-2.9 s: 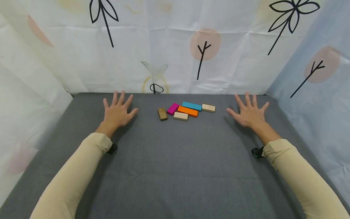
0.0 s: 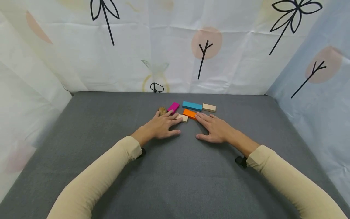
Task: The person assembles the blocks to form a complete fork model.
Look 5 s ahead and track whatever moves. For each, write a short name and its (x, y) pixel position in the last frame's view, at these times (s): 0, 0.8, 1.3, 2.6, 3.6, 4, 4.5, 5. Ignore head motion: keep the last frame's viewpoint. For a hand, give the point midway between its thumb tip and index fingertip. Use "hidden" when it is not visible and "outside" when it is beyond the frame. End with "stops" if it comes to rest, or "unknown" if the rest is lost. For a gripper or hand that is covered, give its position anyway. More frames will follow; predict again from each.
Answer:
pale wooden block: (181, 117) (183, 125) (184, 129) (184, 134) (189, 139) stops
long orange block: hidden (193, 118) (193, 120) (194, 125) stops
left hand: (181, 125) (183, 133) (184, 139) (179, 138) (185, 146) (187, 143) stops

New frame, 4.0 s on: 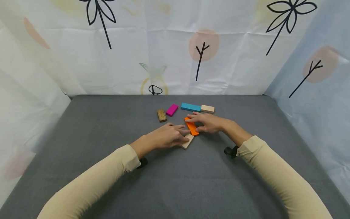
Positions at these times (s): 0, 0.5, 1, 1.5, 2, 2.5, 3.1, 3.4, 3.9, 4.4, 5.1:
left hand: (186, 144) (185, 144) (186, 146) (189, 148) (189, 149) (190, 150) (189, 151) (189, 150) (188, 145) stops

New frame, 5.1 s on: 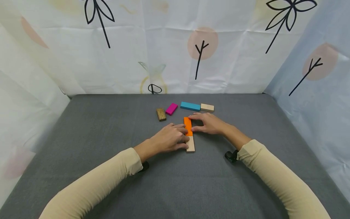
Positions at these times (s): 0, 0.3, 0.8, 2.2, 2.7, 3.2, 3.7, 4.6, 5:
long blue block: (190, 106) (190, 106) (190, 106) (187, 113) stops
right hand: (189, 124) (190, 118) (194, 112) (193, 120) (192, 121) (193, 121) (192, 121) (191, 121) (195, 114)

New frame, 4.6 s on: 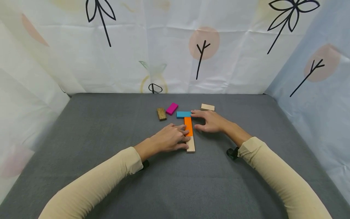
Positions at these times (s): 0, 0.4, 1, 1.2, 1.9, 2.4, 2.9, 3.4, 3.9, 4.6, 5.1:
pale wooden block: (208, 108) (208, 108) (208, 108) (208, 108) (208, 108) (208, 108) (207, 109) (206, 109) (202, 106) (201, 106) (198, 106)
right hand: (191, 121) (196, 114) (201, 114) (197, 118) (196, 118) (207, 109) (211, 109) (206, 109) (202, 107) (202, 105) (198, 106)

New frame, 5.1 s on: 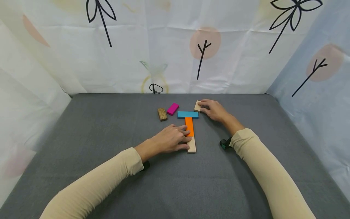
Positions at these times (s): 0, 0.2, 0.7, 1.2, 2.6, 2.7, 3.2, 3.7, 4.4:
right hand: (199, 106) (198, 106) (198, 107) (195, 111) (191, 128) (191, 128) unknown

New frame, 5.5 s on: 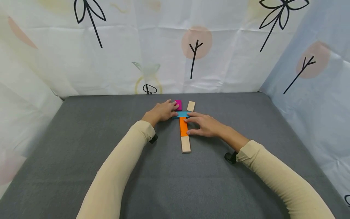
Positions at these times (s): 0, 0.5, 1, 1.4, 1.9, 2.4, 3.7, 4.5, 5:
dark brown wooden block: hidden hidden hidden hidden hidden (157, 114) (160, 109) (167, 107) hidden

